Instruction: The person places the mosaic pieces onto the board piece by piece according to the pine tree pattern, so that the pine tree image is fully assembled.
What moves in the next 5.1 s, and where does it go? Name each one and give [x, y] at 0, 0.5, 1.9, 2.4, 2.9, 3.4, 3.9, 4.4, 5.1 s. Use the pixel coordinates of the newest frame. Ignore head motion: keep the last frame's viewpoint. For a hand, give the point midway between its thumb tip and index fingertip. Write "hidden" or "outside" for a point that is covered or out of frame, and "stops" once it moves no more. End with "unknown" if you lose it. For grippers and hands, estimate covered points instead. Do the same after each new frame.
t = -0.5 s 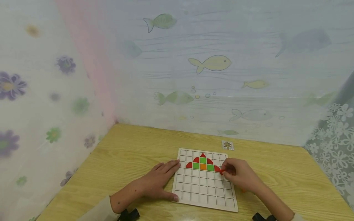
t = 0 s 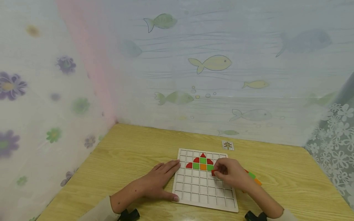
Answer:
red quarter-circle tile: [234, 170] [234, 170] [234, 170] [234, 170] [234, 170] [234, 170] [235, 169] [235, 170] [224, 168]
right hand: [213, 173] [209, 173] [210, 173] [224, 169] [232, 165] [231, 168] [233, 169] [233, 169] [222, 167]

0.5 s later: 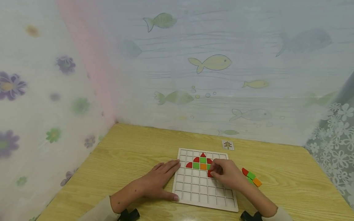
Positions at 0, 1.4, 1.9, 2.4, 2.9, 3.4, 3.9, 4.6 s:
red quarter-circle tile: [233, 169] [233, 169] [233, 169] [233, 169] [233, 169] [235, 169] [235, 170] [224, 168]
right hand: [209, 173] [210, 173] [224, 169] [232, 165] [231, 168] [233, 168] [233, 168] [222, 167]

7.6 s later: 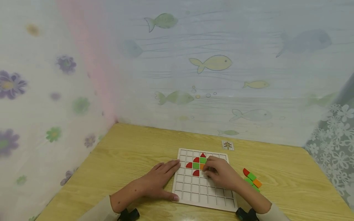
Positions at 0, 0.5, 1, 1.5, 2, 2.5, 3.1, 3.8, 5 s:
green square tile: [249, 181] [249, 181] [249, 181] [249, 181] [249, 181] [249, 181] [248, 181] [244, 181] [215, 173]
right hand: [202, 172] [222, 171] [234, 174] [243, 179] [243, 184] [243, 182] [243, 182] [242, 178] [213, 170]

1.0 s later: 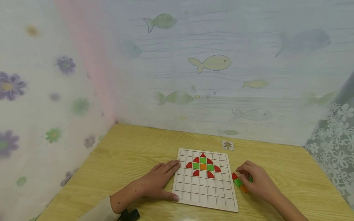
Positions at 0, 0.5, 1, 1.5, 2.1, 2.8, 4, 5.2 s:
green square tile: [248, 181] [248, 181] [248, 181] [248, 181] [247, 181] [244, 181] [215, 173] [203, 175]
right hand: [234, 174] [243, 179] [243, 183] [242, 182] [243, 182] [242, 178] [213, 170] [201, 172]

